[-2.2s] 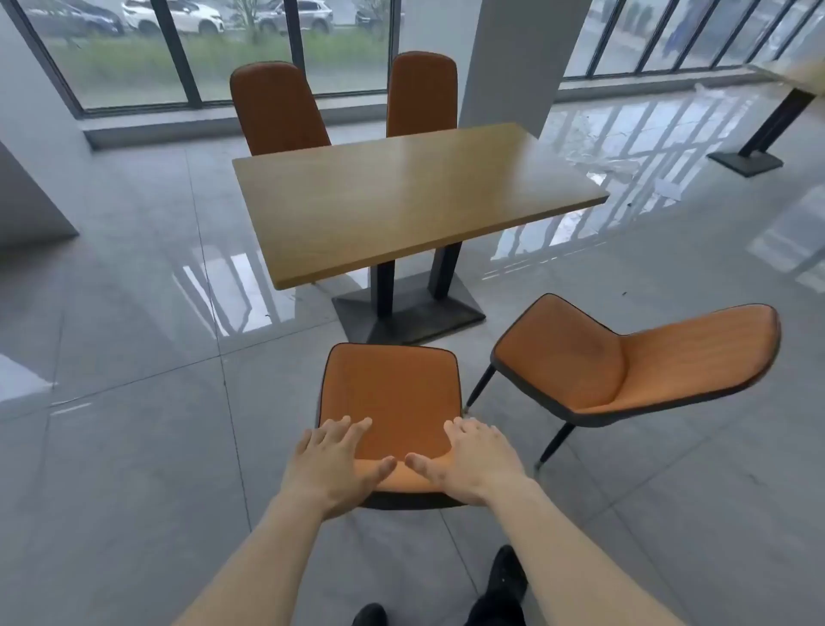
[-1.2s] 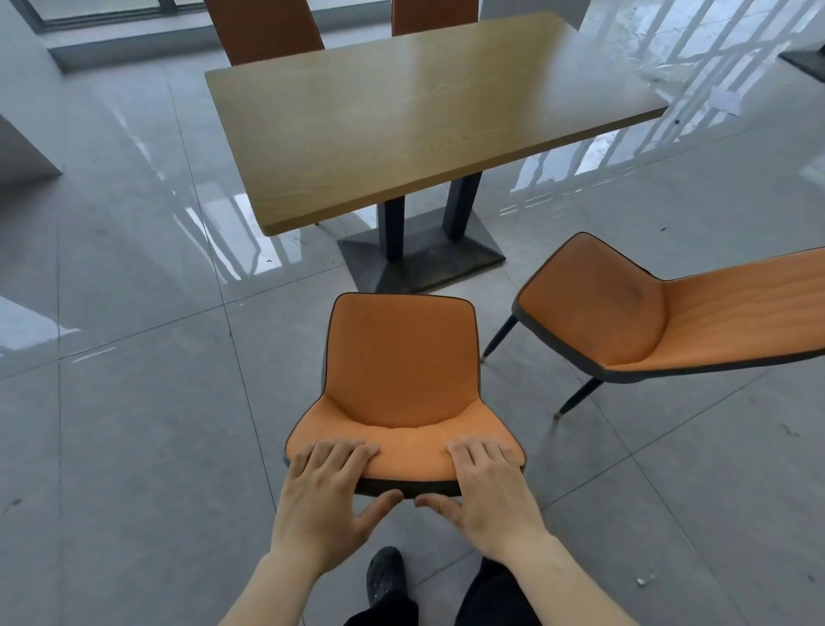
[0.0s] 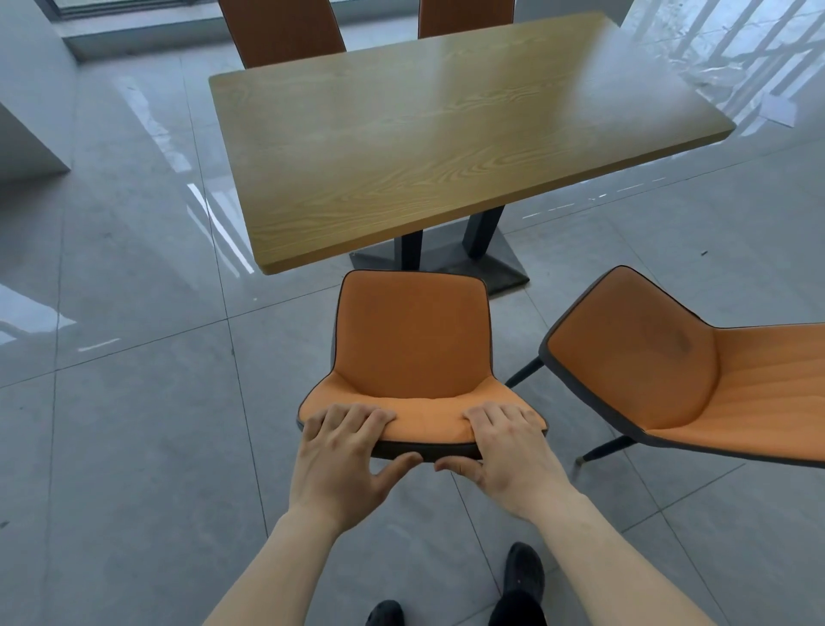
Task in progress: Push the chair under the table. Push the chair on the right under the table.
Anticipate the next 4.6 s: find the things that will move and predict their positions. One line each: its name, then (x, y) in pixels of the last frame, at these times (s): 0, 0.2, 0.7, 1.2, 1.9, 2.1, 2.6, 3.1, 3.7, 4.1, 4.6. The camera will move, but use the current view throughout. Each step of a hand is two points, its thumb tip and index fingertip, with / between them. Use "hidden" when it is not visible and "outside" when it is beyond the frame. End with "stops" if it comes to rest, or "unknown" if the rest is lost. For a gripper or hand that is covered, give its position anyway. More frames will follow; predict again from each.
orange padded chair: (415, 368) (411, 340) (411, 314) (409, 312) (407, 323) stops
orange padded chair: (690, 374) (690, 374) (690, 374) (690, 374) (690, 374) (690, 374) (690, 374) (690, 374) (690, 374) (695, 375) (694, 348)
left hand: (417, 453)/(391, 421) (410, 407)/(385, 383) (409, 360)/(385, 341) (404, 355)/(384, 335) (638, 410)/(591, 316) outside outside outside outside outside outside
right hand: (435, 461)/(466, 416) (427, 415)/(459, 377) (426, 371)/(457, 340) (423, 364)/(456, 339) (675, 435)/(712, 354) outside outside outside outside outside outside

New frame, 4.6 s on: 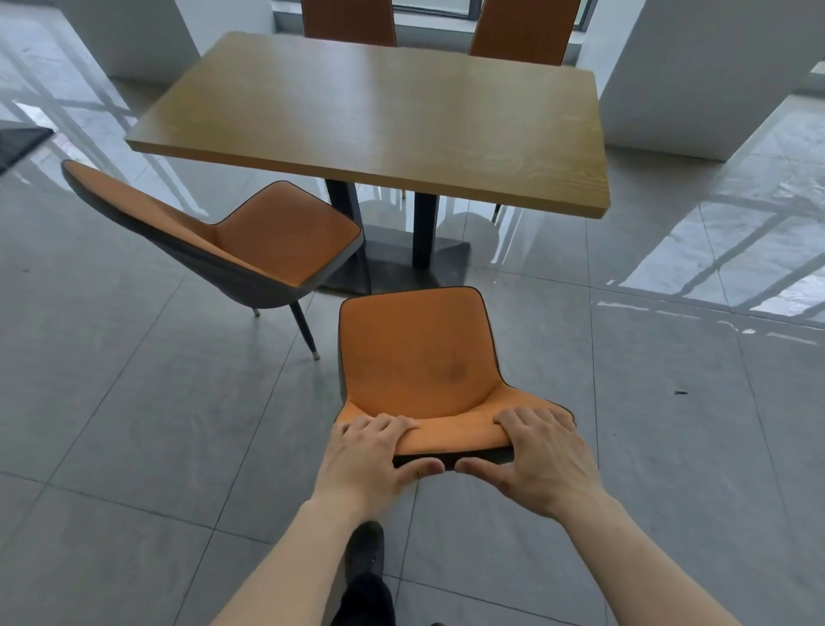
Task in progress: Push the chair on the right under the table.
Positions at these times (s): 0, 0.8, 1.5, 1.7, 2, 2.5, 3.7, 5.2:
orange padded chair: (425, 381) (427, 289) (423, 266) (423, 264) (445, 257) stops
left hand: (442, 457)/(417, 421) (427, 296)/(413, 288) (418, 276)/(407, 272) (419, 278)/(409, 274) (437, 267)/(423, 248) (712, 171)/(664, 144) outside outside
right hand: (458, 462)/(495, 425) (439, 301)/(478, 298) (431, 282)/(471, 281) (431, 283)/(471, 279) (461, 271)/(498, 260) (737, 192)/(754, 182) outside outside

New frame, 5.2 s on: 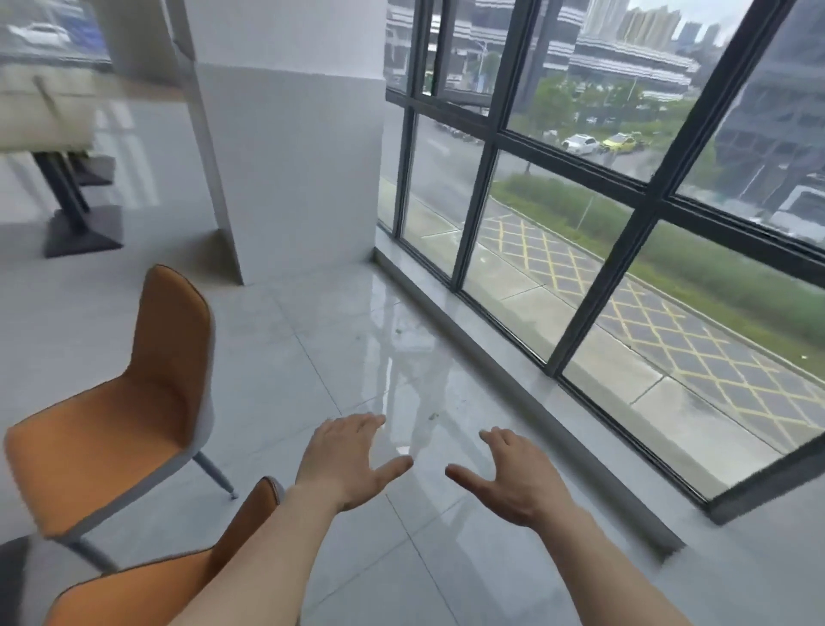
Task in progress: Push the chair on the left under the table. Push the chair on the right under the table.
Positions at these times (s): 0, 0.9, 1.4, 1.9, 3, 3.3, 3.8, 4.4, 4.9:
orange padded chair: (193, 574) (193, 574) (193, 574) (211, 593) outside outside outside outside outside
left hand: (408, 455)/(382, 412) (166, 524)/(81, 574) (257, 593)/outside (283, 581)/outside outside outside outside (103, 410)/(22, 461) (181, 261)/(131, 280)
right hand: (449, 466)/(481, 428) (184, 488)/(168, 447) (269, 570)/(224, 550) (289, 556)/(258, 541) (81, 615)/(66, 597) outside/(26, 616) outside/(28, 616) (135, 390)/(104, 375) (199, 251)/(180, 243)

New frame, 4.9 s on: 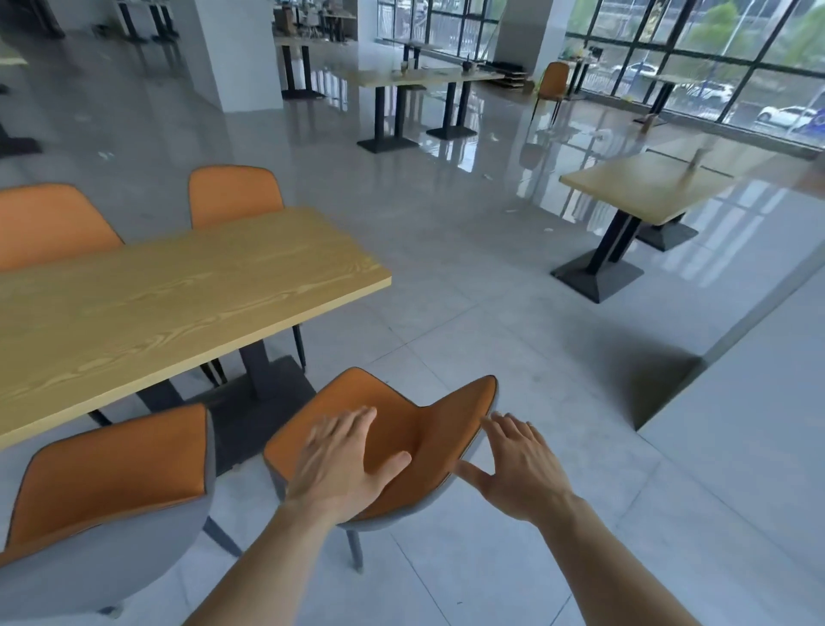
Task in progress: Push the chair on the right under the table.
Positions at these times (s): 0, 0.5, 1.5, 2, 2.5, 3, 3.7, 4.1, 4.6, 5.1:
orange padded chair: (402, 441) (402, 441) (386, 449) (370, 433) (341, 401) (341, 397) (334, 410) stops
left hand: (405, 451)/(373, 405) (417, 389)/(370, 381) (471, 444)/(438, 454) (436, 422)/(408, 433) (379, 384)/(356, 394) (383, 381)/(360, 391) (361, 406)/(340, 411) (361, 409)/(339, 412) (361, 410)/(339, 413) (362, 410)/(336, 405)
right hand: (448, 459)/(479, 411) (449, 377)/(452, 349) (483, 433)/(463, 408) (447, 417)/(441, 393) (393, 382)/(399, 365) (394, 375)/(403, 361) (375, 402)/(393, 384) stops

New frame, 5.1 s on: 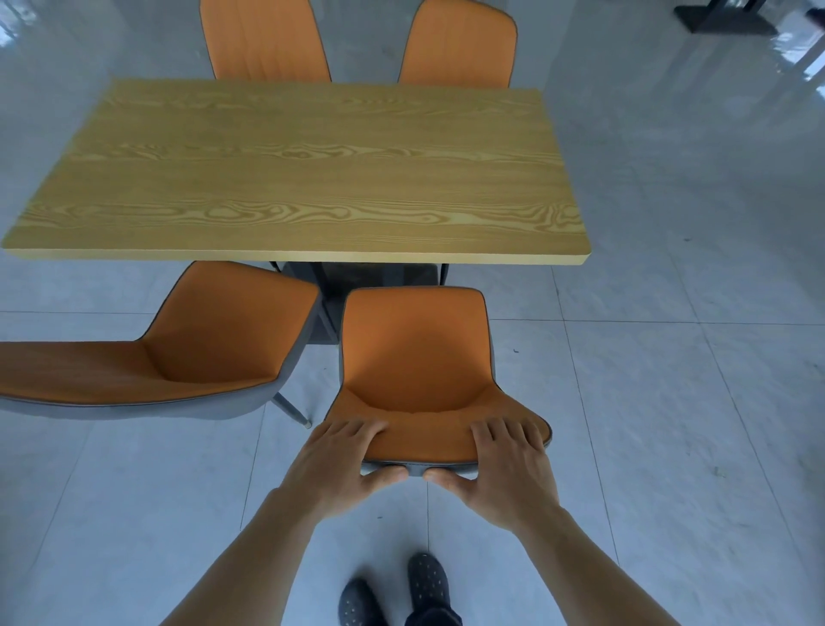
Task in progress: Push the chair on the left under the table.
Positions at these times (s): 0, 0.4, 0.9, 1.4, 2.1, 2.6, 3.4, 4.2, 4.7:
orange padded chair: (181, 355) (181, 355) (181, 355) (175, 350) (189, 371) (180, 369) (163, 367) (140, 241) (140, 241)
left hand: (405, 468)/(390, 422) (249, 410)/(250, 365) outside outside (25, 442)/(45, 406) (17, 440)/(43, 401) (24, 437)/(41, 404) outside outside
right hand: (430, 470)/(476, 437) (323, 414)/(381, 366) outside/(101, 352) outside/(87, 383) (64, 442)/(149, 402) (55, 440)/(149, 400) (71, 440)/(149, 400) outside/(3, 333) outside

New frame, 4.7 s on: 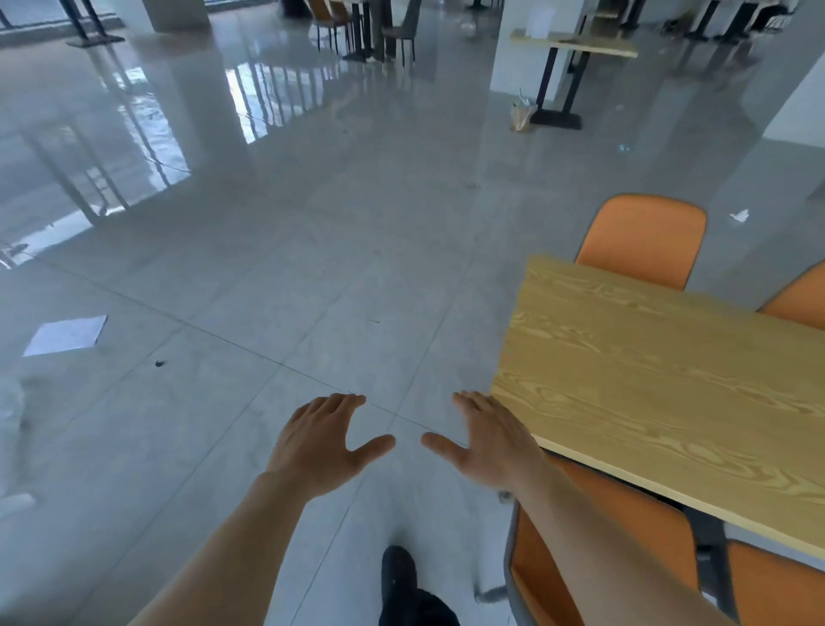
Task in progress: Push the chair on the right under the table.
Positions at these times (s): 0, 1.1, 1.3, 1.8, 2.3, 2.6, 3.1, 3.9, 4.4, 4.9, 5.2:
orange padded chair: (643, 240) (643, 240) (643, 240) (643, 240) (643, 240) (643, 240) (643, 240) (668, 243) (672, 239) (666, 244) (661, 244)
left hand: (392, 437)/(364, 393) (449, 125)/(443, 126) (490, 119)/(488, 120) (600, 108)/(602, 109) (696, 133)/(714, 141) (713, 157)/(739, 171) (684, 182)/(695, 210) (690, 194)/(689, 221) (690, 194)/(689, 218) (684, 193)/(682, 218) (680, 193)/(679, 218)
right hand: (425, 433)/(457, 388) (470, 133)/(494, 139) (508, 126)/(531, 134) (615, 117)/(638, 128) (699, 144)/(713, 162) (692, 167)/(703, 182) (665, 181)/(640, 212) (679, 193)/(645, 210) (684, 187)/(651, 202) (673, 193)/(640, 210) (668, 195)/(635, 212)

